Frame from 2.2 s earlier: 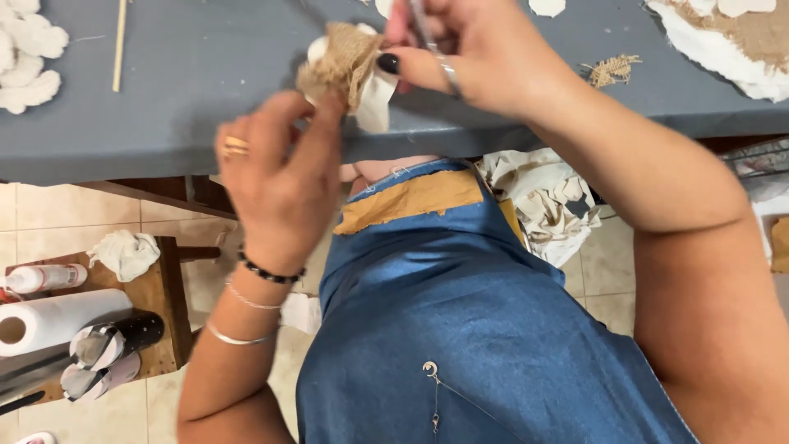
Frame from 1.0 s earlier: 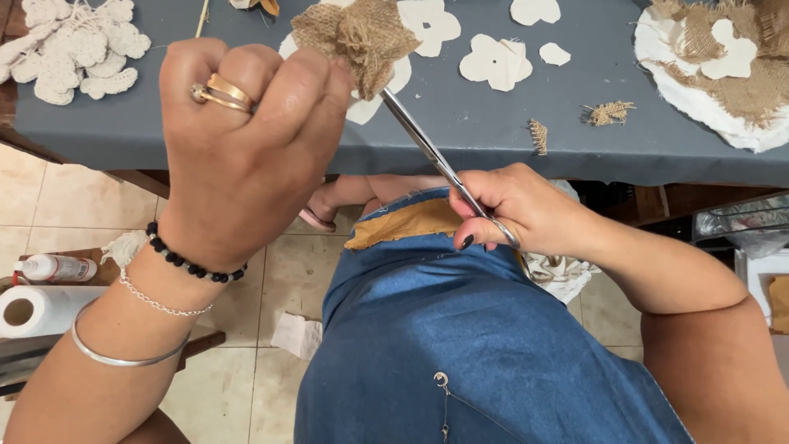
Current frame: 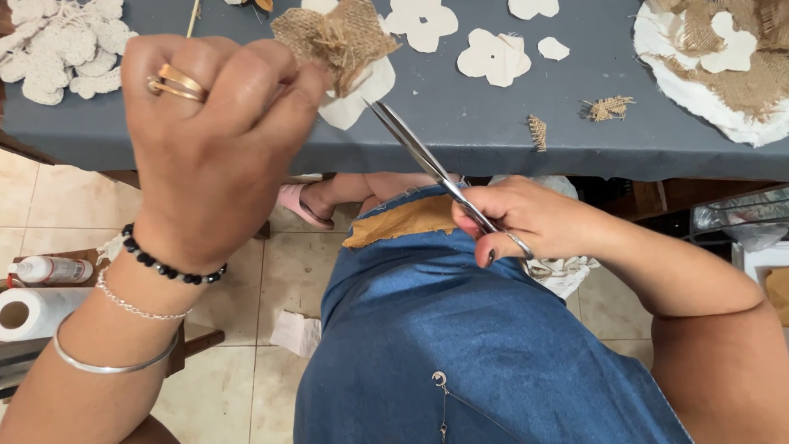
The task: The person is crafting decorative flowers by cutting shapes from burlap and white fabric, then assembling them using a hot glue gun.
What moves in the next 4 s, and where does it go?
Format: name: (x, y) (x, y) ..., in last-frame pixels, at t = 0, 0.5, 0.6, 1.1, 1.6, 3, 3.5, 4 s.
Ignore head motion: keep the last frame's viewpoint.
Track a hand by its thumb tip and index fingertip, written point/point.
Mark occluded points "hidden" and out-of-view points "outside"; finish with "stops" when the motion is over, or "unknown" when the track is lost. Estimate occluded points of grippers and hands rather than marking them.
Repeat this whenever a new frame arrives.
burlap and white fabric flower: (339, 52) (304, 106) (298, 107) (287, 106) (290, 92) (306, 62) (323, 77) (324, 80)
metal scissors: (449, 185) (456, 201) (456, 204) (478, 154) (459, 150) (476, 182) (467, 189) (465, 188)
left hand: (272, 57)/(307, 81) (252, 90)/(255, 105) (254, 93)/(248, 108) (262, 135)/(264, 132) (262, 126)/(286, 97) (293, 112)/(297, 95) (298, 118)/(316, 87) (299, 123)/(314, 93)
right hand: (476, 261)/(478, 232) (500, 278)/(501, 252) (507, 276)/(507, 257) (509, 235)/(530, 165) (483, 225)/(521, 154) (548, 250)/(514, 229) (530, 257)/(498, 230) (529, 259)/(499, 230)

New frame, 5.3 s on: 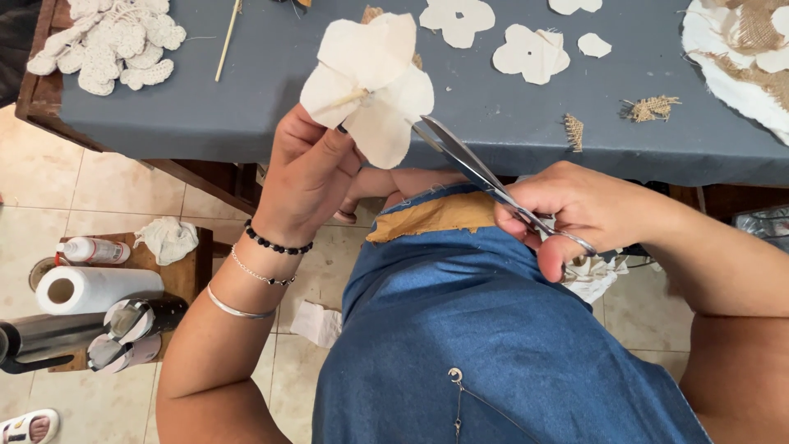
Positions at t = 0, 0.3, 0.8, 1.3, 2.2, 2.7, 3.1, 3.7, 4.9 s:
burlap and white fabric flower: (369, 88) (374, 92) (389, 106) (394, 113) (403, 130) (484, 166) (490, 194) (468, 219) (425, 264)
left hand: (344, 132)/(357, 97) (349, 131)/(360, 110) (359, 144)/(374, 127) (367, 147)/(387, 137) (359, 152)/(364, 144) (459, 176)/(469, 165) (479, 204)/(481, 202) (475, 269)/(448, 170) (472, 292)/(456, 240)
right hand: (556, 271)/(529, 235) (544, 275)/(533, 237) (535, 279)/(538, 236) (534, 282)/(540, 241) unknown

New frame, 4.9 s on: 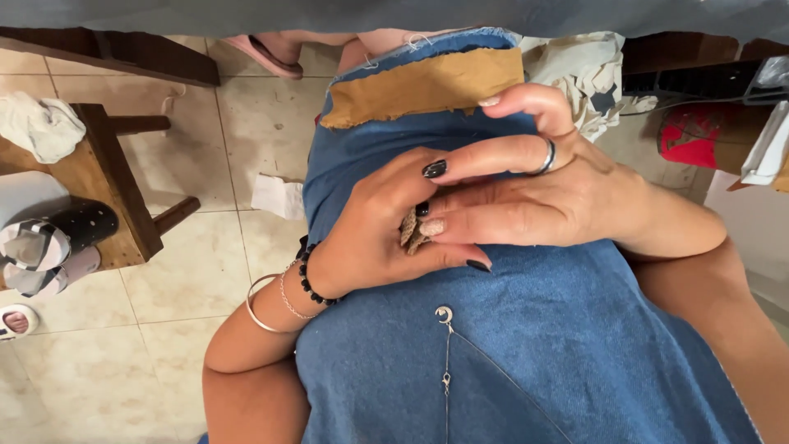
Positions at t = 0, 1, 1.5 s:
burlap and white fabric flower: (413, 228) (400, 186) (452, 199)
left hand: (482, 265)/(460, 186) (368, 273)/(397, 141) (464, 229)/(468, 205)
right hand: (446, 208)/(442, 220) (482, 223)/(482, 171) (452, 188)/(456, 170)

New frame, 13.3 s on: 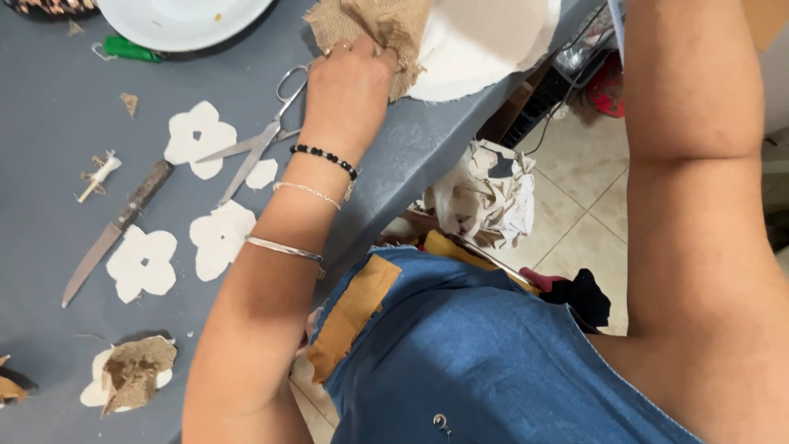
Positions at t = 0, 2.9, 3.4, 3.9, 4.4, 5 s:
burlap and white fabric flower: (131, 372) (131, 372) (131, 372) (159, 346) (190, 316) (187, 324)
large frayed burlap piece: (370, 31) hidden outside (94, 437) (123, 385) outside

